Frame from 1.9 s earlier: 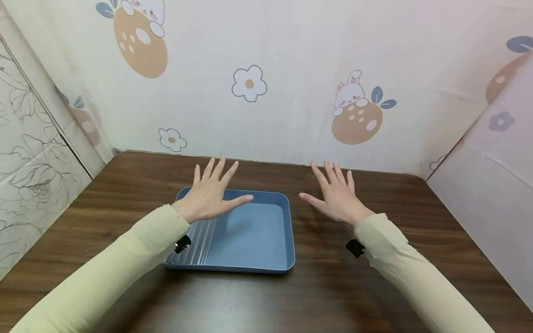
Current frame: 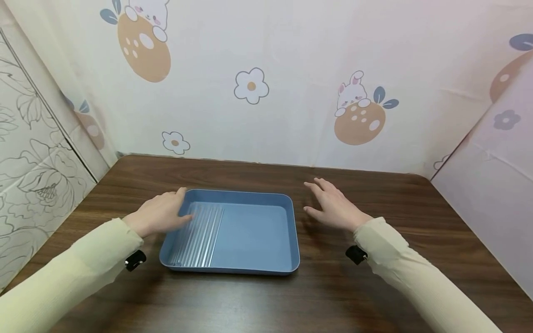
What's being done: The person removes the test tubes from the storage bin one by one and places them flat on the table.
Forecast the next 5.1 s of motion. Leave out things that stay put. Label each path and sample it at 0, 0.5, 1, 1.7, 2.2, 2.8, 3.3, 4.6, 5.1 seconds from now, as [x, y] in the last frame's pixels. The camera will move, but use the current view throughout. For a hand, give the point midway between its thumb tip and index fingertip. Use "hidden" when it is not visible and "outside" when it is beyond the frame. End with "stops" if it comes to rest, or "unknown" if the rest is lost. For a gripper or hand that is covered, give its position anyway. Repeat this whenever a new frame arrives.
clear test tube: [215, 236] [215, 236] [215, 236] [215, 236] [215, 236] [215, 236] [215, 236] [235, 235] [236, 228]
left hand: [196, 204] [181, 212] stops
right hand: [314, 196] [309, 197] [298, 197] [273, 202] [259, 206] [239, 210] [230, 219] [233, 220] [235, 211]

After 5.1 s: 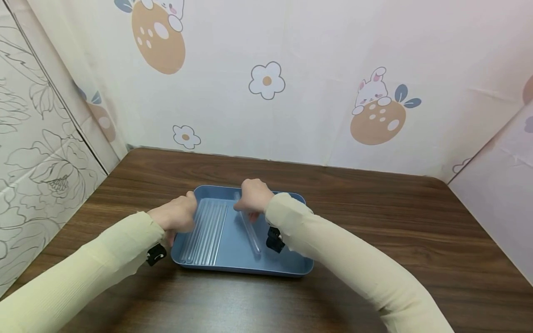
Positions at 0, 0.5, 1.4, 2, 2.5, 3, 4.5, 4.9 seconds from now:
clear test tube: [248, 227] [259, 219] [290, 208] [309, 205] [321, 204] [328, 211] [328, 226] [330, 226]
right hand: [248, 209] [259, 203] [295, 194] [313, 195] [325, 193] [334, 199] [335, 215] [338, 212]

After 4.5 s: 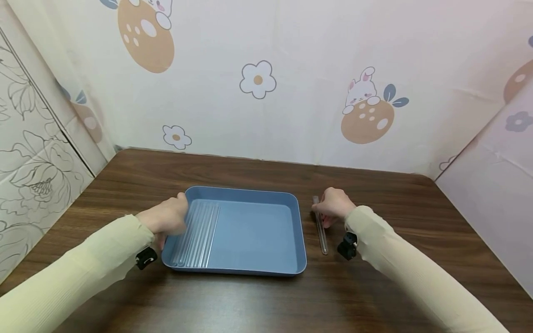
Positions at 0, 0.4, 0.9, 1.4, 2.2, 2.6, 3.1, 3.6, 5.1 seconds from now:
right hand: [327, 213] [330, 211] [332, 206] [328, 201] [305, 190] [292, 190] [271, 193] [255, 198] [220, 218]

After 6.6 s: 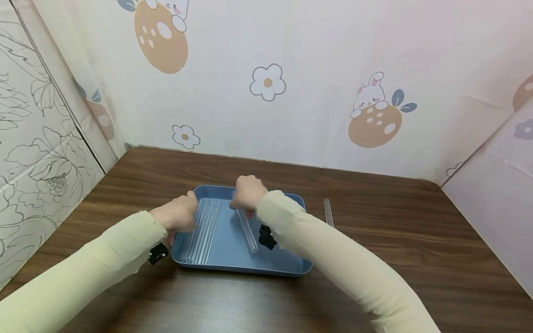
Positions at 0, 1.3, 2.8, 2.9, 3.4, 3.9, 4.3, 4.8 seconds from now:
clear test tube: [247, 224] [290, 205] [332, 210] [335, 211] [343, 215] [344, 222] [344, 226] [345, 226]
right hand: [242, 206] [290, 189] [338, 195] [342, 197] [349, 203] [350, 210] [349, 215] [349, 215]

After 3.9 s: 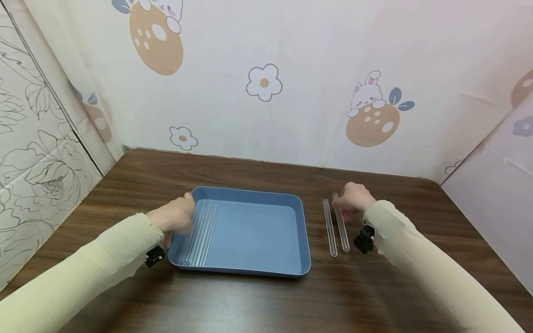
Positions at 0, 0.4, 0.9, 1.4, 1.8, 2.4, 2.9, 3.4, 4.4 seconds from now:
right hand: [348, 210] [347, 215] [347, 215] [350, 205] [340, 195] [309, 187] [285, 187] [267, 196] [237, 211]

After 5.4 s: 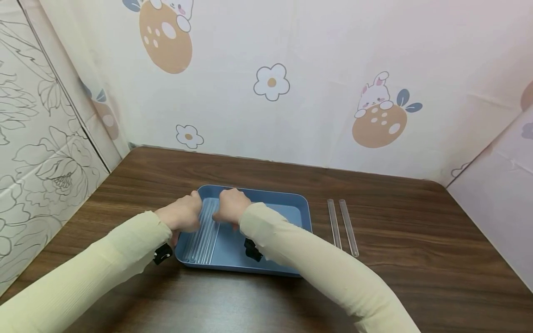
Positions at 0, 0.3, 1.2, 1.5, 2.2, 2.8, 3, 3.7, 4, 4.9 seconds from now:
clear test tube: [214, 233] [224, 233] [241, 229] [245, 224] [262, 212] [280, 207] [286, 206] [309, 205] [317, 207] [340, 214]
right hand: [225, 219] [229, 219] [238, 216] [242, 209] [261, 200] [281, 196] [288, 195] [313, 195] [323, 196] [348, 205]

